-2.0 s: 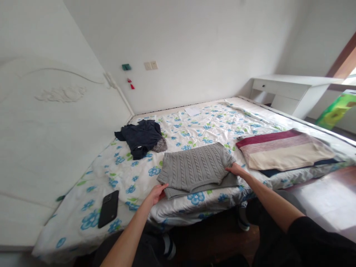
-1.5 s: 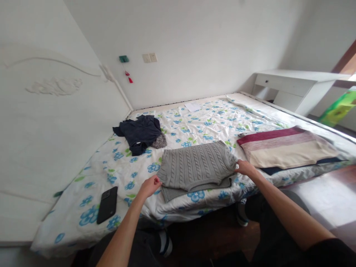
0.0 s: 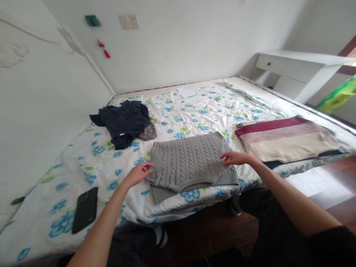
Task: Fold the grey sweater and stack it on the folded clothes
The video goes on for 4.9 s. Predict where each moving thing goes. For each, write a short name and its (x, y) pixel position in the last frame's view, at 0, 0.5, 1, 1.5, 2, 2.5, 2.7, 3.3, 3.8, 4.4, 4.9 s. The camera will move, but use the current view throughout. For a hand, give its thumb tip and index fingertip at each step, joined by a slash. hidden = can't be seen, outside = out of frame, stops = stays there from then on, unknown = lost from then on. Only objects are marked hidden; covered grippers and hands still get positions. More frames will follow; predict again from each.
right hand: (223, 166)/(220, 160) (228, 155)/(231, 155) (233, 161)/(236, 160) (220, 171)/(217, 168) (226, 190)/(222, 181) (224, 188)/(219, 182) (225, 187)/(221, 180) (213, 186)/(214, 180) (219, 186)/(213, 184) (219, 187)/(211, 181) (218, 193)/(215, 187)

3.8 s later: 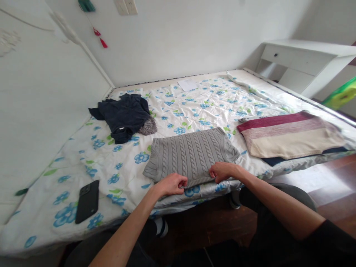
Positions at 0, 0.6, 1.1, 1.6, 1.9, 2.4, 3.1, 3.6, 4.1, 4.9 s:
grey cable-knit sweater: (191, 156) (191, 156) (191, 158) (192, 162) stops
left hand: (181, 192)/(182, 190) (179, 191)/(186, 186) (183, 195)/(185, 190) (171, 153)/(171, 144) (170, 149)/(167, 140) stops
right hand: (218, 181)/(213, 179) (218, 182)/(211, 176) (217, 188)/(214, 182) (206, 159)/(205, 152) (191, 157)/(191, 146) (167, 147)/(168, 138) (207, 136)/(207, 132) (217, 131)/(221, 132) (220, 128)/(222, 132) (219, 132)/(218, 134)

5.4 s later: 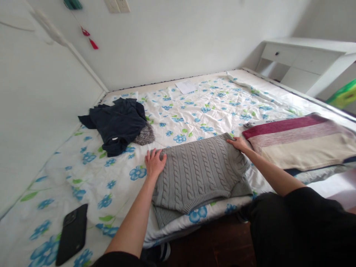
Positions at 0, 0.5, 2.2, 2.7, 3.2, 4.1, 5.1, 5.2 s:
grey cable-knit sweater: (199, 174) (196, 175) (195, 175) (196, 177) (197, 181) (196, 177) (196, 176) (198, 178)
left hand: (163, 155)/(160, 149) (151, 155)/(152, 145) (165, 202)/(159, 200) (157, 205)/(153, 200) (151, 203)/(143, 200) (182, 189)/(179, 176) (177, 167)/(172, 157) (177, 167)/(172, 157)
right hand: (226, 141)/(230, 141) (226, 142)/(228, 144) (230, 173)/(235, 171) (237, 181)/(240, 177) (250, 168)/(253, 168) (212, 180)/(211, 166) (177, 162)/(176, 152) (173, 163)/(173, 153)

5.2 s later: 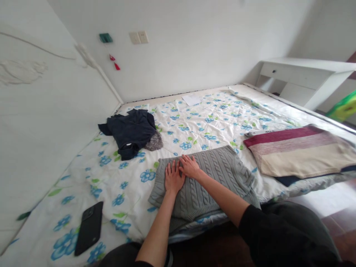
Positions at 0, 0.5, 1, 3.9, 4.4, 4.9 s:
grey cable-knit sweater: (202, 182) (200, 183) (198, 185) (278, 136) (298, 148) (298, 148)
left hand: (182, 171)/(178, 161) (182, 170)/(178, 160) (170, 163)/(167, 157) (239, 127)/(233, 120) (282, 171)/(272, 161) (152, 189)/(154, 187)
right hand: (180, 166)/(179, 158) (212, 159)/(212, 150) (220, 153)/(220, 148) unknown

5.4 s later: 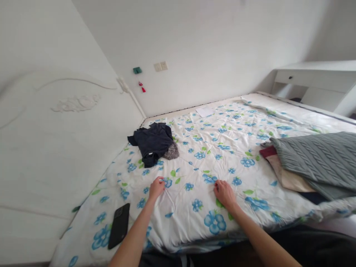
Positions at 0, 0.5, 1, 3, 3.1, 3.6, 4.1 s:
dark navy top: (152, 142) (153, 138) (154, 134) (220, 196) (217, 195) (220, 194) (217, 156)
right hand: (217, 188)/(215, 188) (218, 186)/(215, 187) (217, 187)/(215, 187) (243, 156)/(247, 165) (242, 180)/(246, 187) (265, 186)/(260, 188) (327, 108)/(310, 111)

